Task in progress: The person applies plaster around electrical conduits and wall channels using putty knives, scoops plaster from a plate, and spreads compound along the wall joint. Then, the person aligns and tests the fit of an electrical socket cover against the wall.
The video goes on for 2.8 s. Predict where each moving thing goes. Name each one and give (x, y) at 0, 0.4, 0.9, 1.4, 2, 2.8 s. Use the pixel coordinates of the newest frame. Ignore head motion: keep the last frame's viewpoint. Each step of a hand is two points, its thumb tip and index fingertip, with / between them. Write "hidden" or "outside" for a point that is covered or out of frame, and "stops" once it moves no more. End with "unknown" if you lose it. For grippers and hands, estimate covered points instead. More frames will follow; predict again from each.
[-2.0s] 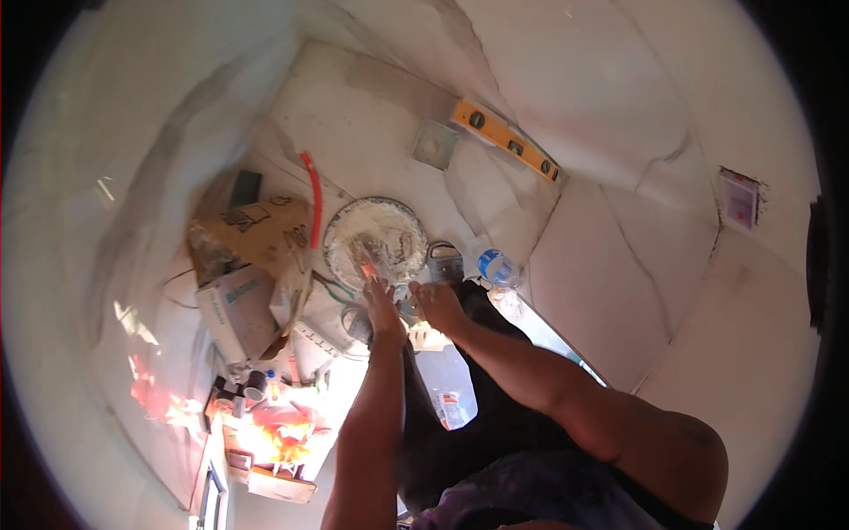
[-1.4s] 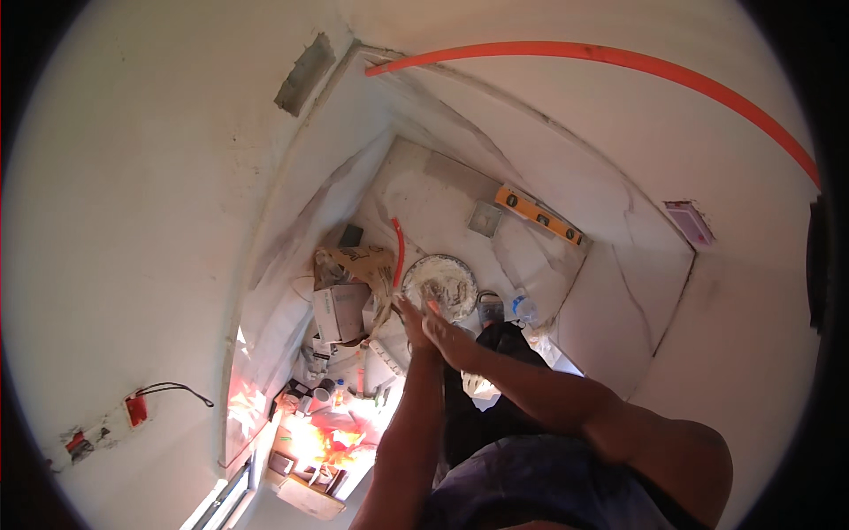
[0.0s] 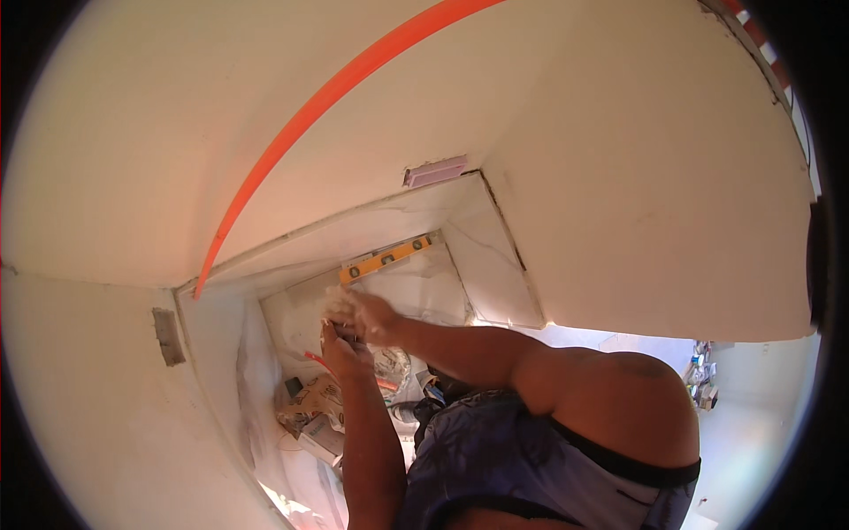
left hand: (320, 322)/(333, 314) (306, 407)/(318, 405) (322, 433)/(334, 432) (319, 430)/(332, 428) (363, 435)/(361, 436) (455, 484)/(458, 487)
right hand: (349, 282)/(338, 287) (453, 171)/(450, 179) (452, 171)/(445, 172) (445, 172)/(440, 173) (435, 241)/(438, 237) (459, 390)/(466, 388)

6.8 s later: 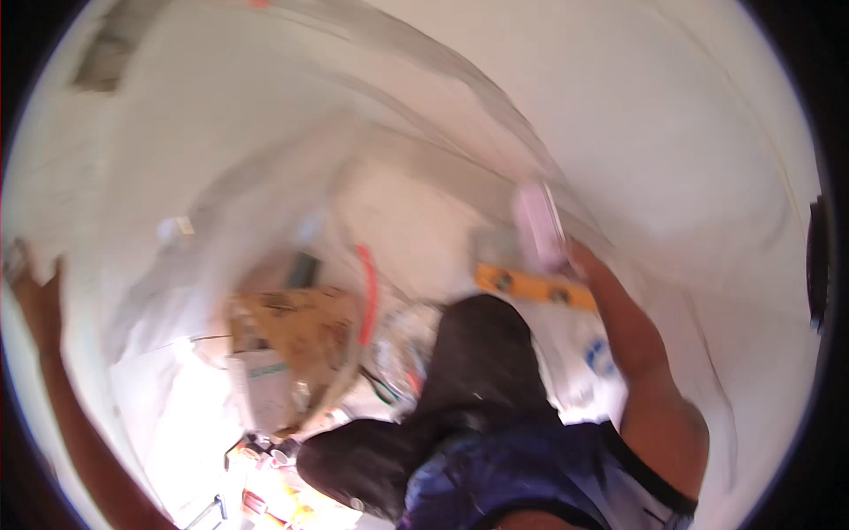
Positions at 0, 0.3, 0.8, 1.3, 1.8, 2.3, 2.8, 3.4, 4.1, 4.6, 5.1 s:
white double electrical socket with back box: (539, 225) (406, 175) (146, 11) (147, 7) (147, 13) (140, 19) (135, 23) (139, 28) (150, 22) (139, 26) (138, 28)
right hand: (551, 235)/(545, 233) (422, 204)/(430, 172) (103, 43)/(182, 9) (102, 50)/outside (105, 54)/(194, 5) (95, 51)/(186, 6) (98, 82)/(172, 14) (134, 81)/outside (134, 31)/outside (128, 23)/outside (129, 20)/outside

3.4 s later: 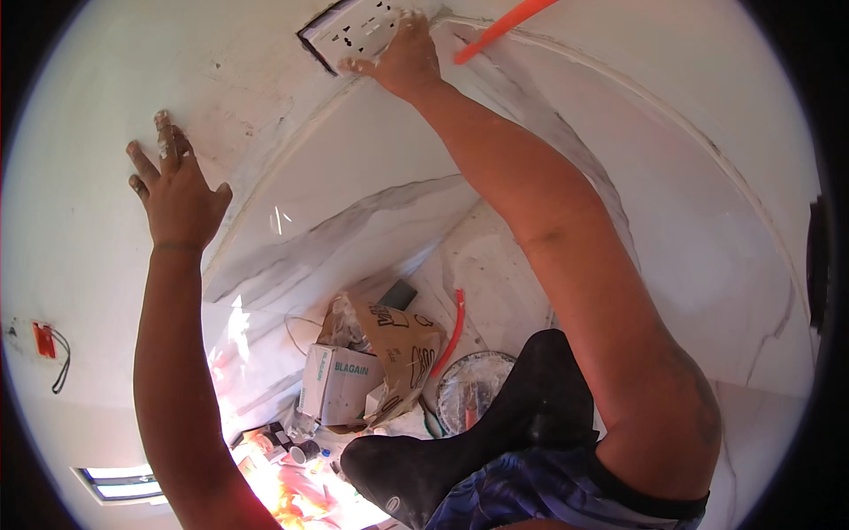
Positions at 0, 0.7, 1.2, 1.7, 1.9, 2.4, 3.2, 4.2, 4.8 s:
right hand: (344, 72)/(399, 12) (354, 27)/(409, 18) (359, 18)/(405, 16) (361, 16)/(403, 17) (357, 18)/(402, 20) (351, 22)/(413, 16) (352, 21)/(419, 16) (439, 331)/(444, 323) (437, 334)/(442, 325)

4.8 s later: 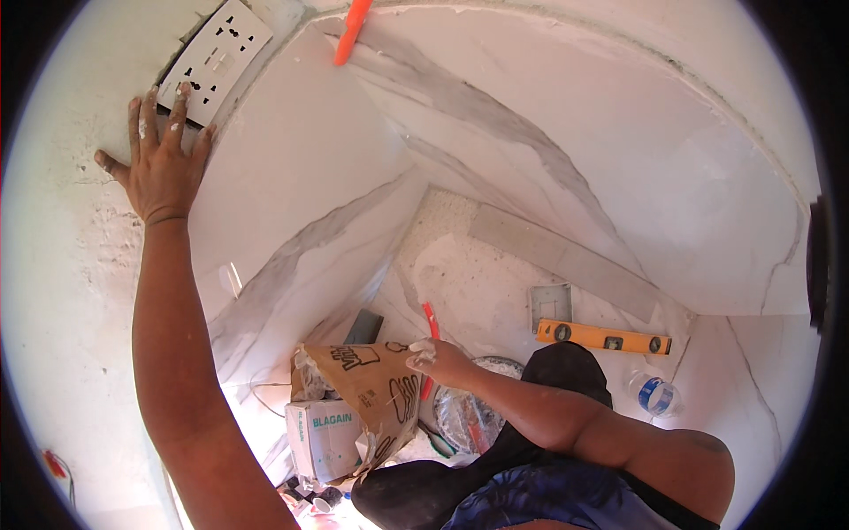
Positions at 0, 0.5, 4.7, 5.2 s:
white double electrical socket with back box: (214, 64) (211, 65) (231, 54) (240, 48)
left hand: (197, 132)/(185, 91) (194, 132)/(179, 93) (220, 117)/(200, 82) (224, 113)/(204, 73)
right hand: (408, 363)/(413, 350) (411, 367)/(417, 354) (543, 335)/(548, 319) (604, 330)/(615, 317)

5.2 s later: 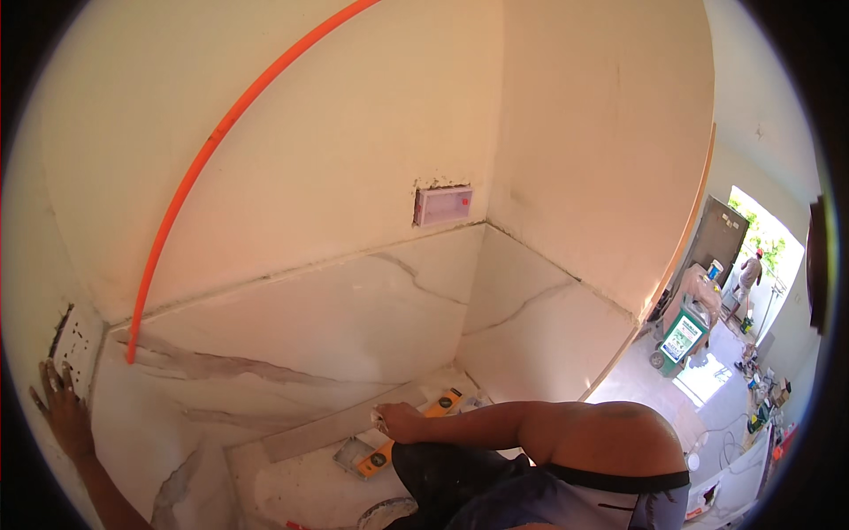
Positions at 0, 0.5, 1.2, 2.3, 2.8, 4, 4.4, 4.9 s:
right hand: (375, 424)/(377, 414) (372, 424)/(377, 418) (372, 425)/(374, 419) (342, 359)/(338, 340) (321, 278)/(322, 261) (326, 271)/(328, 255) (325, 272)/(328, 257) (307, 283)/(309, 263)

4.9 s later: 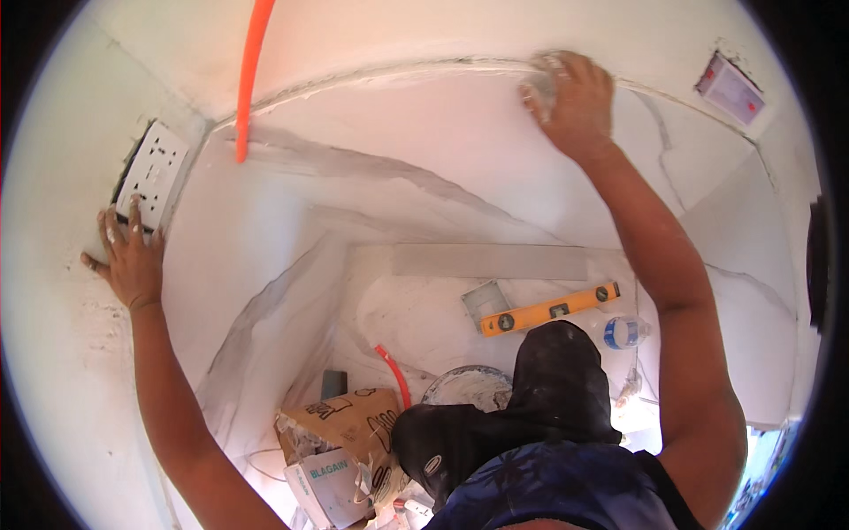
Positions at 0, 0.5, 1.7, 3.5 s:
right hand: (527, 87)/(537, 61) (443, 101)/(442, 68) (703, 132)/(725, 120) (701, 130)/(726, 115)

